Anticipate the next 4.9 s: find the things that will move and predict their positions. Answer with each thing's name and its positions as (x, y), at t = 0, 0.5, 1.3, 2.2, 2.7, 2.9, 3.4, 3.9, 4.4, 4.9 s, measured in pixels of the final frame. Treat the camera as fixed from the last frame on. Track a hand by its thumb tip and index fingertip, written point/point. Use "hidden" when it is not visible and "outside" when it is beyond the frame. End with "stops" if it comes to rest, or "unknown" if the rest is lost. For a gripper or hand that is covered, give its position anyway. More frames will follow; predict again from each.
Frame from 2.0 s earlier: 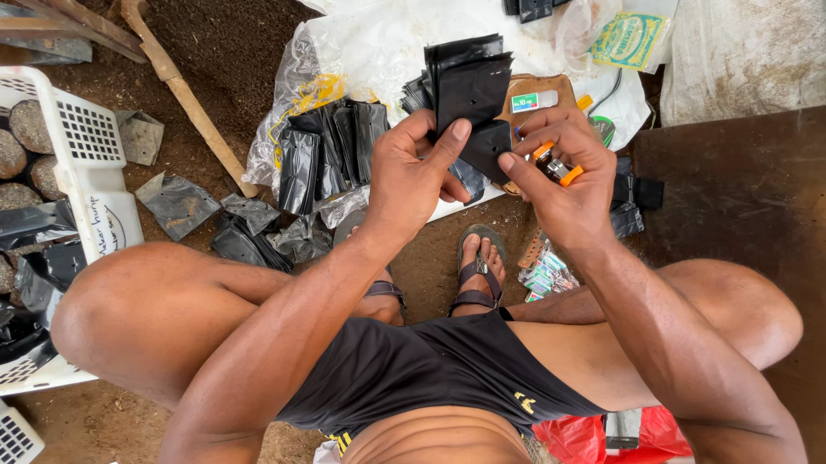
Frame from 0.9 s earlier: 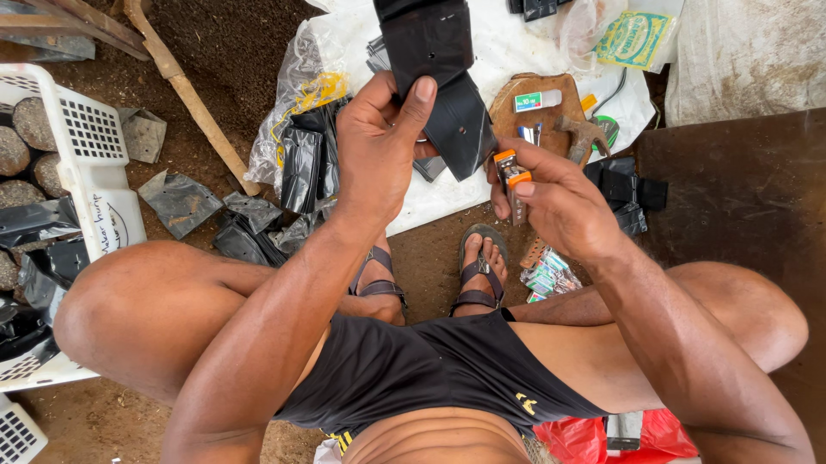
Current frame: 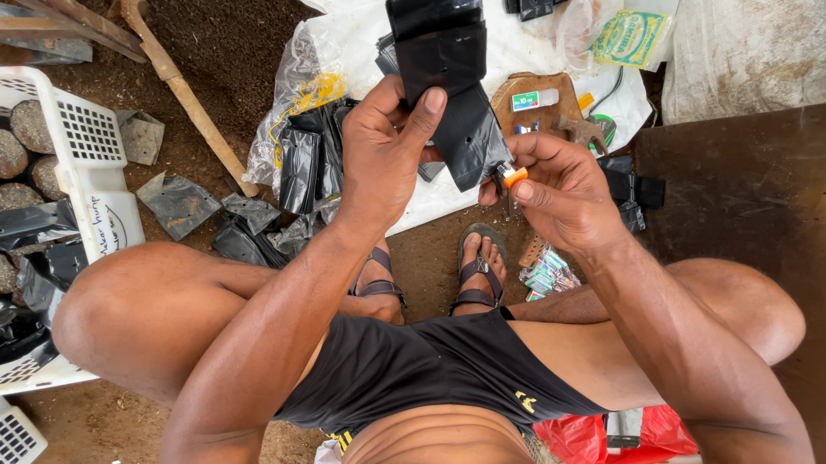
stack of black plastic bags: (449, 82) (457, 85) (471, 104) (484, 117) (443, 79) (435, 71) (455, 83) (464, 92) (463, 89) (467, 108)
small orange and metal stapler: (510, 178) (512, 173) (580, 160) (564, 153) (532, 166) (504, 178) (513, 178) (518, 174) (523, 177) (569, 160)
left hand: (435, 98)/(444, 98) (445, 106)/(452, 103) (481, 152)/(471, 129) (481, 141)/(477, 152) (435, 99)/(445, 97) (423, 94)/(437, 87) (440, 111)/(454, 100) (453, 117)/(463, 110) (452, 121)/(459, 117) (460, 126)/(467, 126)
right hand: (520, 190)/(497, 148) (520, 182)/(506, 146) (537, 165)/(531, 133) (513, 165)/(536, 160) (510, 180)/(500, 160) (518, 182)/(487, 150) (528, 175)/(501, 148) (530, 173)/(509, 148) (528, 175)/(509, 155) (516, 165)/(525, 153)

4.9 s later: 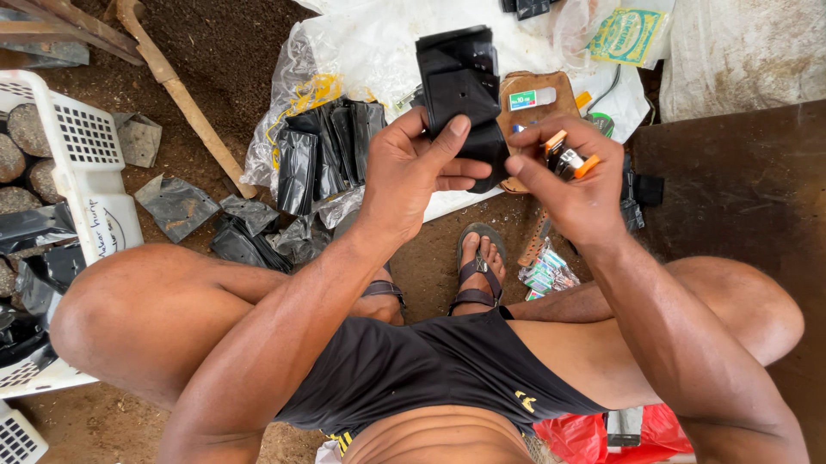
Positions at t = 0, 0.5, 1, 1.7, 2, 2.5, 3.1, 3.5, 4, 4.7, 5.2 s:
stack of black plastic bags: (465, 106) (464, 114) (462, 117) (437, 85) (421, 72) (443, 83) (451, 86) (456, 93) (455, 103) (450, 98) (422, 68)
small orange and metal stapler: (568, 157) (547, 156) (544, 152) (530, 166) (496, 184) (503, 177) (504, 173) (556, 160) (543, 158) (557, 152) (501, 165)
left hand: (458, 124)/(466, 124) (462, 126)/(470, 132) (460, 128)/(462, 137) (431, 101)/(436, 93) (415, 82)/(423, 78) (437, 101)/(443, 93) (446, 106)/(450, 99) (452, 114)/(456, 112) (446, 115)/(457, 119) (441, 111)/(448, 118) (413, 80)/(423, 84)
right hand: (515, 163)/(523, 150) (488, 165)/(512, 158) (497, 163)/(508, 168) (495, 185)/(492, 177) (505, 182)/(480, 156) (513, 178)/(489, 149) (511, 174)/(495, 148) (504, 167)/(509, 163) (486, 170)/(508, 164) (505, 160)/(509, 163) (506, 177)/(488, 148)

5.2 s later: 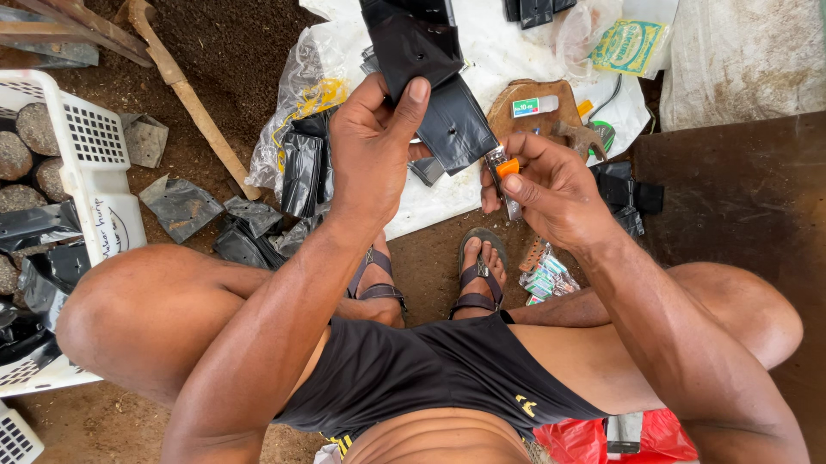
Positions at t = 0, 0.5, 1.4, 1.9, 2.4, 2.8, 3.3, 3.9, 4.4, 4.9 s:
stack of black plastic bags: (429, 75) (454, 85) (462, 100) (462, 110) (462, 101) (436, 78) (460, 87) (464, 93) (465, 106) (466, 107)
small orange and metal stapler: (503, 170) (504, 172) (555, 172) (552, 166) (555, 168) (501, 168) (506, 167) (517, 175) (551, 167) (557, 162)
left hand: (420, 86)/(429, 90) (444, 107)/(451, 105) (453, 118)/(458, 118) (453, 124)/(462, 127) (456, 114)/(458, 125) (431, 94)/(435, 101) (456, 118)/(455, 127) (458, 122)/(458, 131) (457, 127)/(465, 130) (464, 127)/(458, 143)
right hand: (508, 182)/(491, 154) (505, 188)/(491, 152) (503, 170)/(506, 175) (497, 162)/(515, 166) (508, 170)/(509, 167) (504, 183)/(488, 160) (509, 182)/(498, 146) (516, 190)/(504, 163) (500, 182)/(523, 162) (517, 144)/(531, 164)

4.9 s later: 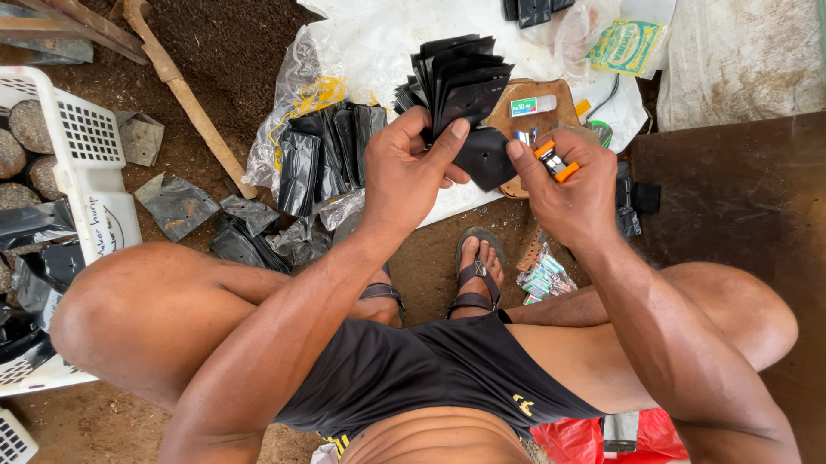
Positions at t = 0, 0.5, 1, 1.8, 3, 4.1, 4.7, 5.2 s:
stack of black plastic bags: (465, 106) (429, 79) (448, 84) (459, 95) (449, 90) (445, 79) (455, 84) (463, 90)
small orange and metal stapler: (555, 161) (511, 175) (499, 174) (536, 181) (533, 173) (498, 174) (506, 173) (508, 167)
left hand: (462, 126)/(456, 141) (423, 93)/(428, 97) (447, 110)/(448, 111) (454, 116)/(454, 123) (444, 108)/(448, 119) (443, 105)/(443, 118) (453, 110)/(448, 125) (460, 119)/(451, 135)
right hand: (516, 143)/(529, 164) (520, 174)/(486, 144) (499, 188)/(488, 152) (498, 192)/(495, 170) (503, 179)/(499, 155) (510, 176)/(491, 152) (510, 178)/(493, 147) (512, 178)/(503, 146)

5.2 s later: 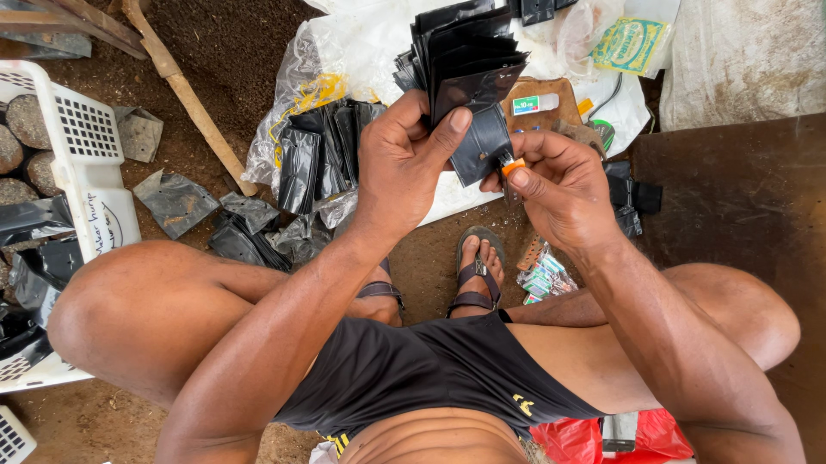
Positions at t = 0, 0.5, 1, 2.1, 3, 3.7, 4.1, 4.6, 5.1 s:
stack of black plastic bags: (467, 88) (473, 100) (463, 104) (431, 72) (455, 82) (465, 90) (461, 103) (463, 95) (437, 71)
small orange and metal stapler: (511, 166) (560, 171) (548, 167) (498, 178) (504, 169) (573, 163) (555, 165) (568, 158) (505, 169)
left hand: (464, 118)/(454, 134) (469, 132)/(467, 133) (455, 120)/(465, 125) (428, 88)/(436, 87) (452, 105)/(452, 110) (472, 138)/(465, 128) (450, 115)/(458, 127) (461, 116)/(456, 131) (431, 91)/(439, 93)
right hand: (515, 178)/(506, 145) (510, 162)/(513, 165) (500, 165)/(514, 167) (503, 188)/(492, 150) (508, 184)/(496, 149) (532, 168)/(533, 129) (509, 159)/(516, 160) (526, 156)/(525, 164) (506, 180)/(493, 144)

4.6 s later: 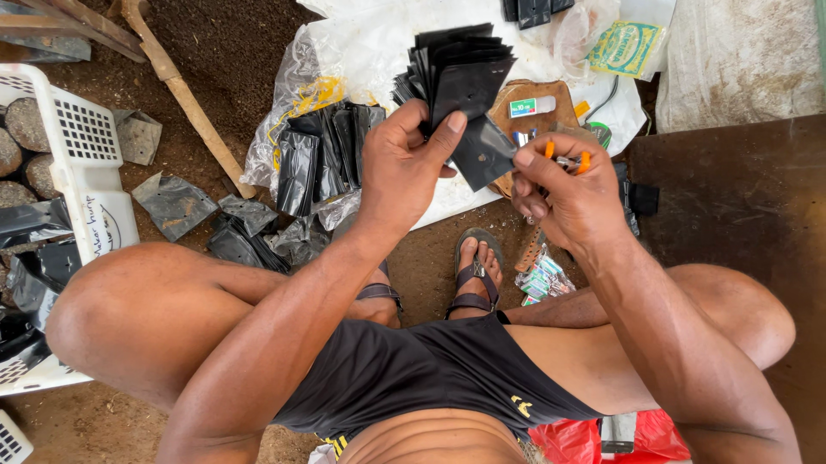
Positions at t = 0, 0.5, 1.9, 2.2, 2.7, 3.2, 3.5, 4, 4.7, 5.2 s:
stack of black plastic bags: (462, 98) (436, 74) (473, 95) (470, 105) (464, 105) (431, 77) (437, 76) (453, 84) (466, 96) (464, 106)
small orange and metal stapler: (565, 160) (503, 171) (551, 171) (564, 162) (553, 166) (513, 171) (498, 171) (504, 171) (562, 177) (551, 167)
left hand: (460, 119)/(455, 133) (430, 94)/(438, 96) (466, 128)/(463, 133) (464, 130)/(469, 134) (465, 126)/(459, 138) (430, 92)/(434, 100) (435, 96)/(440, 96) (451, 107)/(451, 109) (473, 146)/(461, 122) (458, 121)/(461, 136)
right hand: (524, 158)/(523, 166) (504, 182)/(491, 146) (506, 174)/(511, 164) (510, 166)/(523, 140) (513, 151)/(524, 166) (515, 182)/(490, 139) (501, 188)/(491, 149) (507, 187)/(499, 147) (515, 169)/(515, 168) (510, 160)/(517, 161)

